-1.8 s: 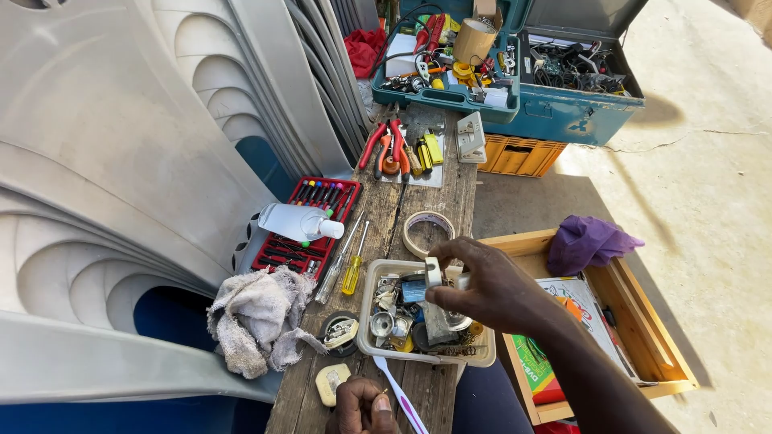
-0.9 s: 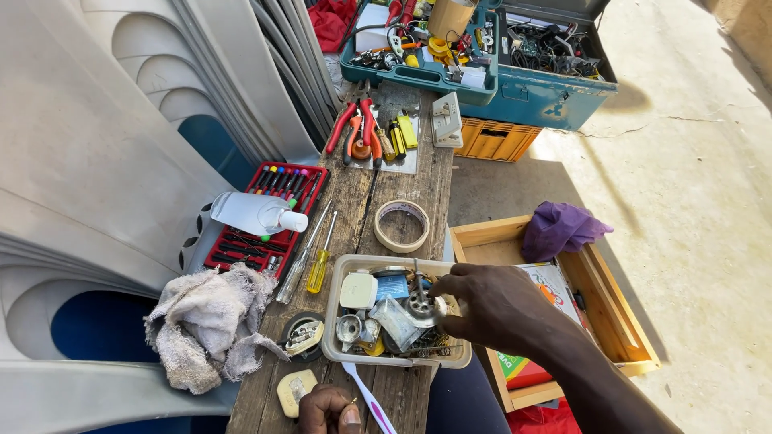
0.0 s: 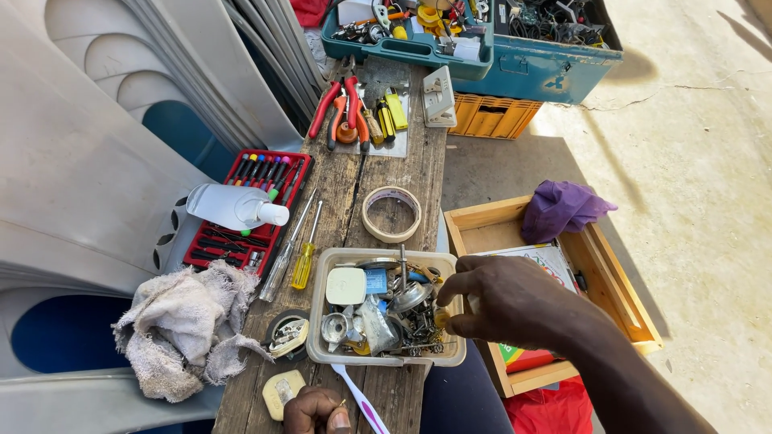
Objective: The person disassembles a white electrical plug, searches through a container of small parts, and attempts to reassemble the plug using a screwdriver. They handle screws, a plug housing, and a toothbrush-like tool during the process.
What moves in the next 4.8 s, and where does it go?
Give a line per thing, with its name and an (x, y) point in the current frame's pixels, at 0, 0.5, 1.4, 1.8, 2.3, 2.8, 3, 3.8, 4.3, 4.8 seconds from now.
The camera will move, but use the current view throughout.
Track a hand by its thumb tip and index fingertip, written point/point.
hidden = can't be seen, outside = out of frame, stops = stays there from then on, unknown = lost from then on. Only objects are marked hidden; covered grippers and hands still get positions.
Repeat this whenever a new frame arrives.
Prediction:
white three-pin plug body: hidden hidden hidden hidden hidden (476, 309) (478, 316) (460, 400) outside outside
small brass screw: (343, 403) (340, 403) (341, 399) (344, 389) (347, 383) (343, 381) (340, 382) (363, 403) outside outside
small brass screw: hidden hidden hidden hidden hidden (434, 312) (434, 309) (406, 389) outside outside
left hand: (341, 407)/(332, 408) (340, 409)/(331, 411) (337, 403)/(334, 412) (338, 398)/(336, 392) (343, 391)/(339, 380) (339, 393)/(335, 383) (338, 392)/(335, 385) (355, 407)/(359, 394) outside outside
right hand: (446, 327)/(439, 308) (423, 309)/(419, 313) (448, 317)/(443, 323) (423, 321)/(443, 335) (420, 314)/(423, 317) (435, 320)/(434, 313) (441, 312)/(433, 310) (416, 396)/(401, 385) outside/(410, 433) outside

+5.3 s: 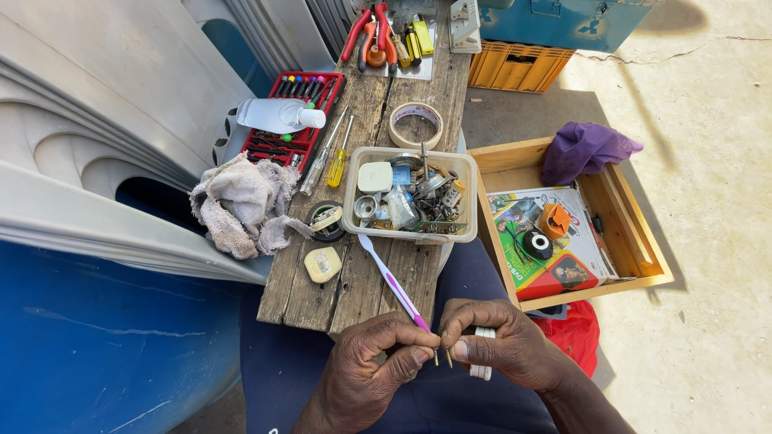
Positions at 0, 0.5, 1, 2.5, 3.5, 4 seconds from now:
white three-pin plug body: (482, 352) (479, 355) (477, 356) (480, 336) (472, 332) (479, 325)
small brass screw: (449, 358) (445, 361) (444, 363) (431, 336) (424, 327) (434, 323)
left hand: (429, 351)/(438, 344) (428, 355)/(435, 347) (427, 358)/(435, 350) (414, 346)/(421, 345) (382, 298)/(382, 295) (382, 296)/(382, 287)
right hand: (453, 346)/(446, 347) (451, 350)/(445, 349) (449, 354)/(445, 353) (440, 334)/(440, 335) (429, 333)/(425, 326) (438, 327)/(435, 319)

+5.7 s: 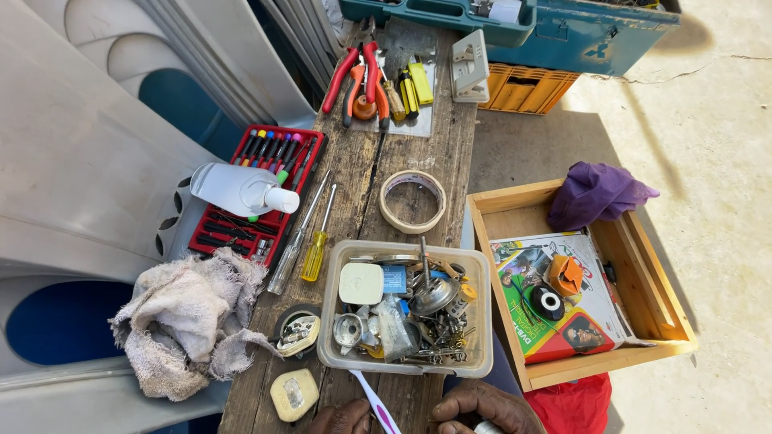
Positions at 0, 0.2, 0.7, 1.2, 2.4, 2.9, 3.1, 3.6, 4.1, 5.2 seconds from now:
white three-pin plug body: (487, 428) (483, 426) outside outside outside outside outside outside outside hidden
cream plug cover: (294, 394) (294, 394) (294, 394) (294, 394) outside outside outside outside outside outside
left hand: (366, 419)/(368, 399) (367, 418)/(370, 397) (368, 419)/(366, 398) (314, 402)/(292, 360) outside/(400, 398) outside/(413, 407) outside/(413, 408) outside/(411, 412) outside/(412, 414) outside/(415, 422)
right hand: (442, 428)/(437, 410) (439, 426)/(436, 408) outside outside outside outside outside/(422, 433) outside/(419, 432) outside outside

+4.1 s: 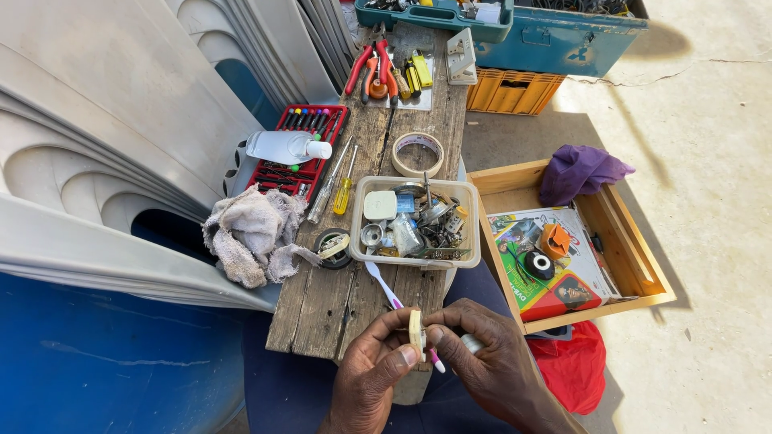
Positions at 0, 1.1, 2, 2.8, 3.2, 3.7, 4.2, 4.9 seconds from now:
white three-pin plug body: (470, 344) hidden (485, 359) (475, 362) (471, 362) (476, 335) (472, 331) (482, 344)
cream plug cover: (416, 335) (418, 341) (436, 361) (434, 358) (421, 360) (373, 345) (337, 325) (326, 319)
small brass screw: hidden hidden (447, 354) hidden hidden (440, 318) (435, 315) hidden
left hand: (412, 353)/(418, 315) (415, 356)/(420, 322) (434, 366)/(441, 346) (430, 371)/(437, 343) (414, 363)/(429, 339) (356, 359)/(376, 327) (347, 334)/(328, 306) (354, 342)/(346, 328)
right hand: (431, 331)/(421, 324) (428, 339)/(420, 325) (443, 359)/(444, 360) (441, 352)/(446, 365) (433, 360)/(437, 352) (442, 323)/(443, 317) (437, 324)/(438, 313) (399, 342)/(394, 337)

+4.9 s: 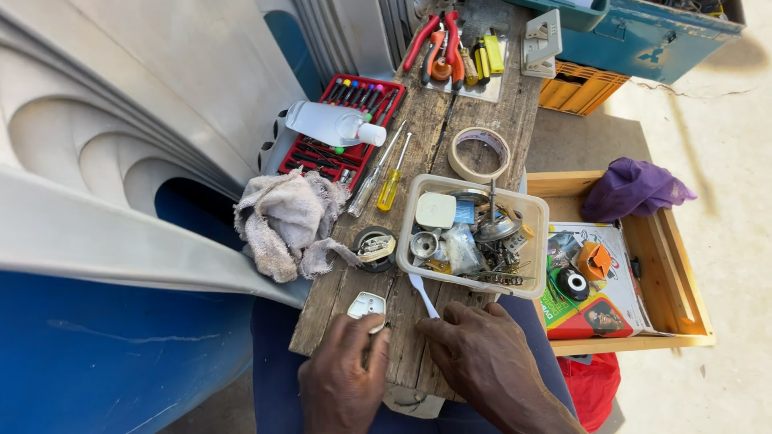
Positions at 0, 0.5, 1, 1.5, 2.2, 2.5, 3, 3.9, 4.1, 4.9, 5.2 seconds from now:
white three-pin plug body: (517, 357) (523, 367) (536, 362) (472, 347) (376, 326) (363, 313) (367, 299) (370, 327) stops
cream plug cover: (367, 310) (396, 313) (396, 313) (396, 313) (396, 313) (396, 313) (396, 313) (396, 313) (396, 313) hidden hidden
round metal part with shaft: (496, 229) (496, 229) (496, 229) (496, 229) (496, 229) (496, 229) (496, 229) (496, 229) (551, 235) hidden hidden
green circuit board: hidden hidden hidden hidden hidden hidden hidden hidden (516, 271) (535, 253) (536, 253)
left hand: (386, 334)/(379, 318) (417, 342)/(415, 339) (421, 344)/(410, 327) (419, 348)/(405, 326) (378, 355)/(368, 292) (348, 328)/(356, 280) (363, 296)/(353, 274) (343, 299)/(341, 274) (367, 312)/(361, 287) (530, 266)/(523, 245) (524, 264)/(522, 231)
right hand: (430, 340)/(425, 333) (495, 354)/(488, 348) (500, 346)/(499, 344) (469, 363)/(460, 304) (453, 352)/(454, 293) (457, 360)/(452, 313) (556, 335)/(552, 307) (534, 293)/(526, 286) (541, 273)/(538, 267) (588, 257)/(578, 255) (575, 303)/(552, 278)

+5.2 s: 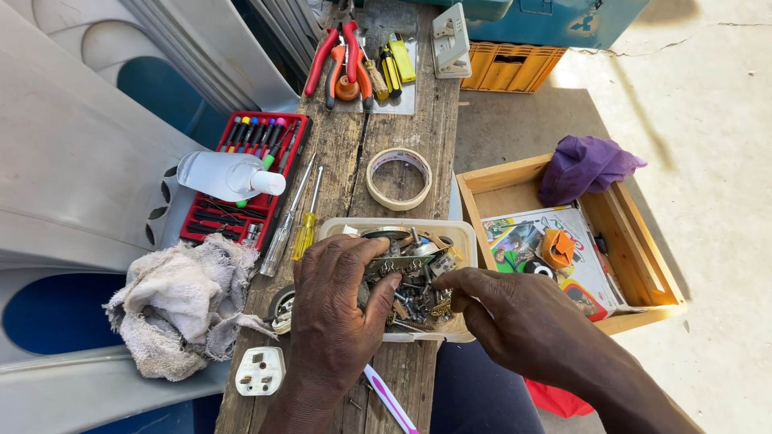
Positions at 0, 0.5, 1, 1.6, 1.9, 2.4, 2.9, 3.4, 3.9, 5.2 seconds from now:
clump of screws and metal bits: (434, 301) (434, 301) (434, 301) (434, 301) (434, 301) (434, 301) (434, 304) (455, 294) (450, 293) (448, 297)
left hand: (396, 276)/(384, 244) (388, 273)/(392, 239) (386, 274)/(388, 242) (383, 273)/(385, 240) (385, 274)/(384, 240) (383, 275)/(384, 241) (382, 274)/(382, 240) stops
right hand: (462, 303)/(440, 280) (446, 314)/(443, 282) (439, 309)/(432, 287) (424, 317)/(432, 279) (451, 290)/(441, 283) (465, 284)/(447, 279) (415, 321)/(426, 293) (468, 310)/(454, 281) (471, 302)/(450, 266) (457, 317)/(446, 251)

